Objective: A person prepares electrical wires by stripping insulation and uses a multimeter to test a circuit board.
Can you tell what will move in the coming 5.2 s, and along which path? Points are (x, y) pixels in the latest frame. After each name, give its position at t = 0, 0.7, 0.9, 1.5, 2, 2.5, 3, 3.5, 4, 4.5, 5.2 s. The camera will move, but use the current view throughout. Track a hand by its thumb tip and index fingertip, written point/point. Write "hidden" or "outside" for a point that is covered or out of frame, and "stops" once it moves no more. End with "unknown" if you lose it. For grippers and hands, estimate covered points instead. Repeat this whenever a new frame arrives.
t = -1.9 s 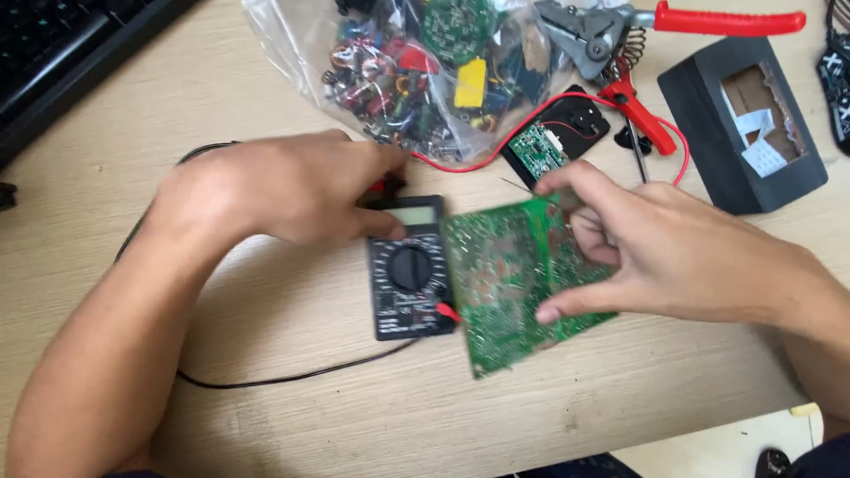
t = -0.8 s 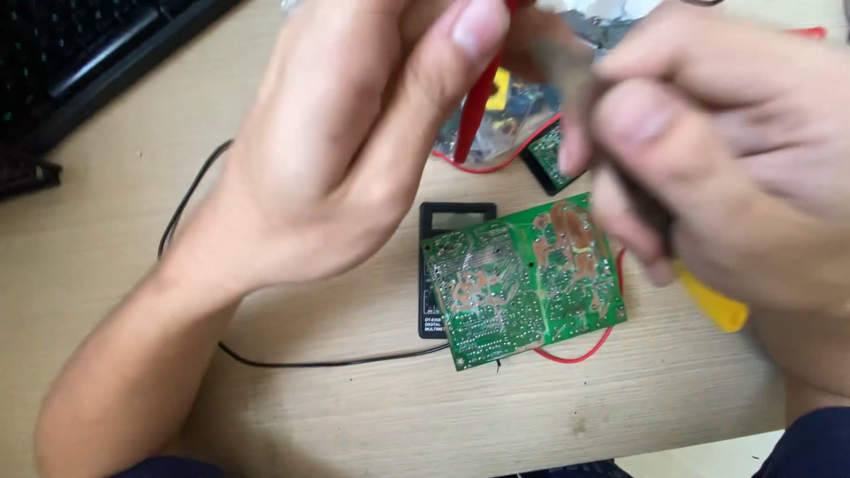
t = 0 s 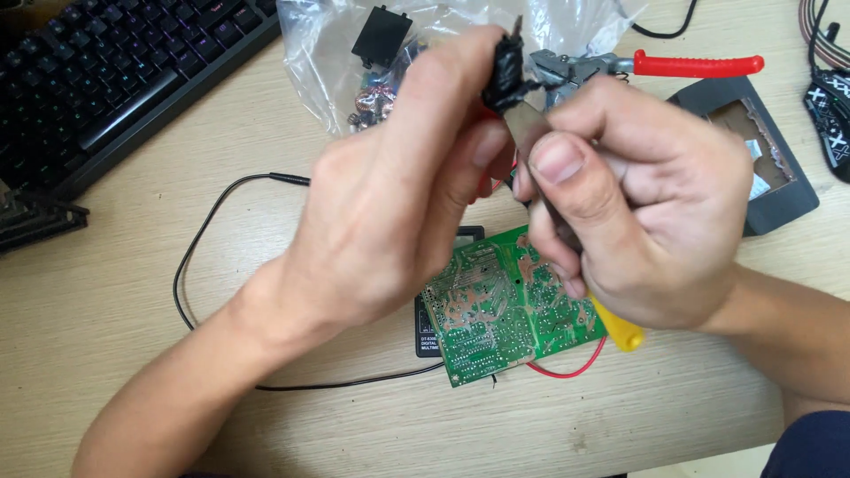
red multimeter probe: (497, 157) (480, 115) (485, 107) (513, 152) (506, 121) (495, 78) (491, 67) (488, 98) (507, 149) (478, 64) (463, 156)
yellow-handled knife: (574, 246) (568, 192) (570, 204) (584, 268) (609, 259) (575, 208) (567, 212) (546, 146) (549, 197) (525, 83) (510, 152)
crumpled black tape: (507, 73) (501, 78) (503, 67) (531, 124) (524, 101) (513, 38) (512, 35) (517, 69) (535, 114) (502, 32) (488, 120)
left hand: (484, 139)/(497, 47) (478, 136)/(486, 115) (490, 129)/(492, 93) (505, 151)/(514, 81) (492, 115)/(489, 66) (503, 98)/(490, 127) (495, 90)/(485, 123) (492, 119)/(460, 178) (498, 148)/(479, 216) (498, 119)/(480, 79) (491, 188)/(436, 207)
right hand: (553, 144)/(542, 182) (539, 126)/(535, 142) (544, 119)/(547, 158) (573, 173)/(551, 196) (547, 143)/(544, 182) (550, 92)/(533, 140) (545, 95)/(536, 167) (548, 113)/(554, 176) (563, 159)/(502, 184) (536, 91)/(541, 156) (523, 158)/(534, 207)

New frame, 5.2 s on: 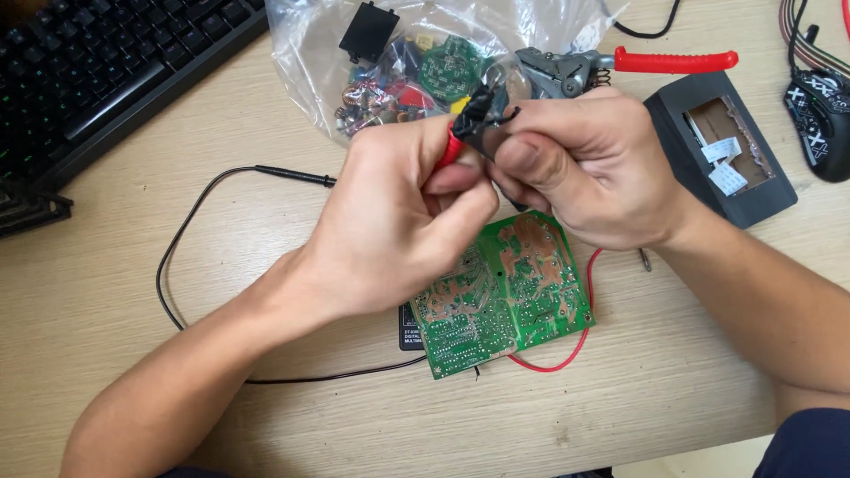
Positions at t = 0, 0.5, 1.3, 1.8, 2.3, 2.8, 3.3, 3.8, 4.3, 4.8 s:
red multimeter probe: (450, 147) (461, 172) (461, 138) (471, 162) (468, 117) (482, 110) (503, 100) (505, 92) (519, 139) (519, 124)
yellow-handled knife: (497, 143) (571, 206) (565, 147) (582, 203) (507, 107) (717, 125) (648, 84) (628, 102) (665, 129) (684, 107)
crumpled black tape: (475, 112) (492, 143) (481, 109) (495, 144) (487, 84) (501, 86) (520, 89) (534, 69) (551, 119) (549, 91)
left hand: (479, 180)/(423, 197) (491, 209)/(436, 216) (482, 169)/(455, 173) (483, 192)/(468, 197) (476, 146)/(462, 123) (533, 225)/(549, 186) (515, 132)/(491, 136) (519, 126)/(483, 124) (536, 158)/(474, 205) (518, 142)/(517, 203)
right hand: (509, 149)/(522, 199) (527, 167)/(546, 215) (501, 139)/(521, 167) (526, 155)/(562, 207) (510, 119)/(530, 135) (739, 4)/(743, 36) (535, 72)/(528, 58) (531, 99)/(550, 115) (570, 124)/(578, 171) (581, 107)/(585, 151)

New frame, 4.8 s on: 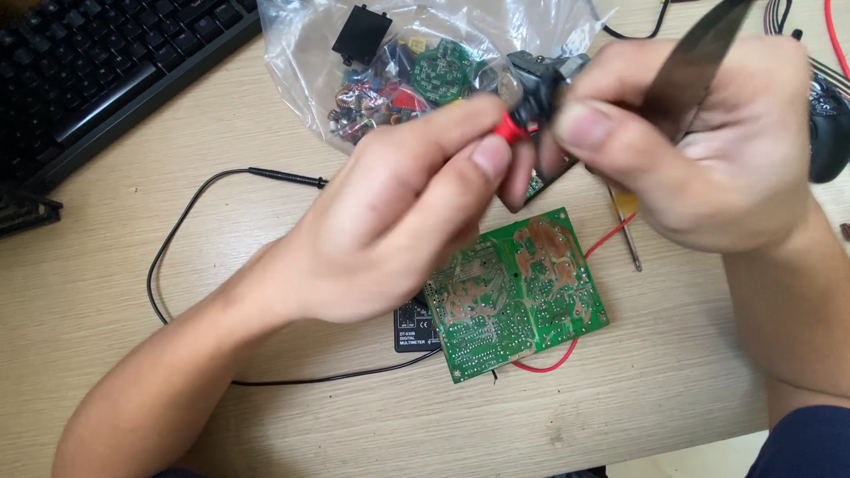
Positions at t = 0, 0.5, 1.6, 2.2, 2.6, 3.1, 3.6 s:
red multimeter probe: (507, 130) (514, 109) (491, 97) (505, 130) (506, 133) (501, 131) (494, 160)
yellow-handled knife: (667, 113) hidden (638, 117) (599, 137) (596, 151) (604, 142) hidden
crumpled black tape: (537, 97) (535, 87) (514, 61) (520, 96) (522, 100) (522, 92) (540, 93)
left hand: (506, 148)/(506, 207) (516, 144)/(502, 152) (493, 115)/(484, 184) (507, 145)/(494, 203) (507, 149)/(482, 218) (502, 133)/(471, 199) (512, 126)/(488, 197)
right hand: (568, 113)/(573, 155) (540, 97)/(527, 46) (537, 111)/(534, 63) (526, 113)/(511, 102) (527, 117)/(523, 107) (536, 107)/(539, 114) (539, 111)/(524, 67)

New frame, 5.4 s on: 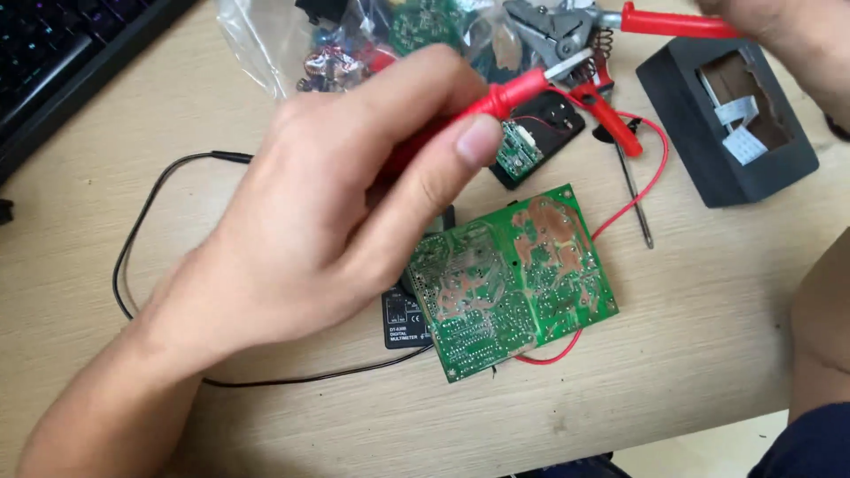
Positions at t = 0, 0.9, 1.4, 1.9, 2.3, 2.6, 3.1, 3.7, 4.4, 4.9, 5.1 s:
red multimeter probe: (458, 122) hidden hidden hidden (506, 217) (549, 254) (556, 261) (566, 279) (571, 307) (578, 314) (586, 321)
yellow-handled knife: hidden hidden hidden hidden (625, 202) (675, 239) stops
left hand: (489, 143)/(459, 175) (546, 138)/(498, 219) unknown

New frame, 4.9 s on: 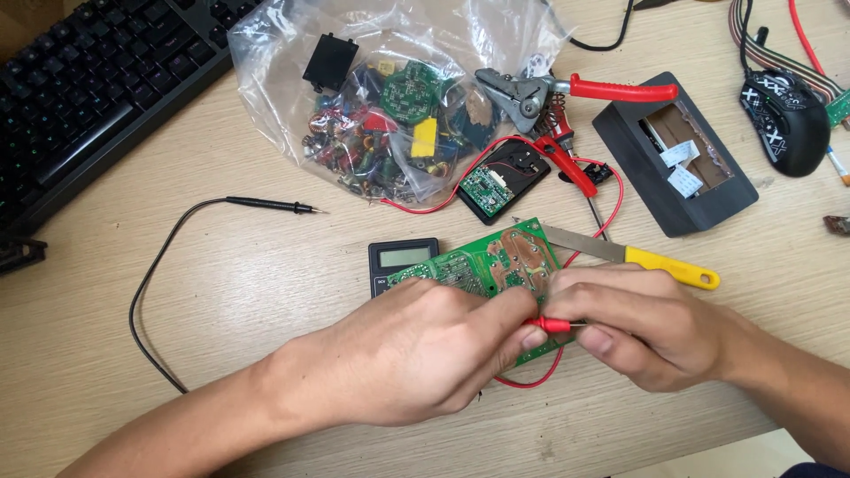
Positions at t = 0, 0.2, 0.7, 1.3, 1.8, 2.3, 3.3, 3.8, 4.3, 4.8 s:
red multimeter probe: (543, 324) (550, 330) (544, 327) (536, 285) (544, 293) (541, 309) (541, 305) (527, 273) (542, 297) (545, 306)
left hand: (537, 344)/(501, 335) (540, 348)/(510, 341) (530, 348)/(504, 341) (506, 298)/(490, 293) (501, 280)/(490, 298) (529, 327)/(494, 317) (527, 300)/(489, 306) (525, 271)/(497, 259) (511, 267)/(490, 286) (532, 295)/(497, 291)
right hand: (583, 337)/(551, 327) (587, 332)/(563, 340) (585, 330)/(553, 337) (543, 299)/(564, 286) (553, 301)/(585, 292) (574, 315)/(557, 298) (578, 335)/(558, 299) (559, 298)/(584, 279) (557, 310)/(619, 308) (564, 314)/(614, 312)

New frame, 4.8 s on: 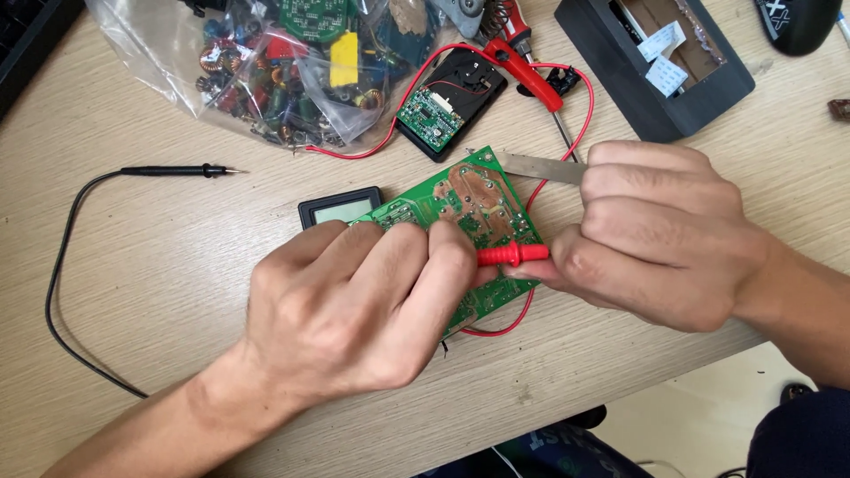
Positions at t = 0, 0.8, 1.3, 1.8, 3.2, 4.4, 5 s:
large green circuit board: (449, 252) (449, 252) (433, 260) (445, 250) (460, 257) (455, 246) (455, 243)
red multimeter probe: (494, 255) (507, 219) (591, 91) (582, 171) hidden hidden (453, 233)
left hand: (474, 246)/(436, 244) (496, 241)/(468, 222) (457, 246)/(418, 147) (473, 344)/(390, 189) (477, 338)/(399, 192) (478, 319)/(377, 220) (472, 329)/(374, 205)
right hand: (517, 263)/(578, 251) (538, 260)/(525, 157) (597, 127)/(563, 122) (565, 179)/(548, 118) (389, 121)/(463, 173) (366, 122)/(428, 131) (413, 269)/(427, 209)

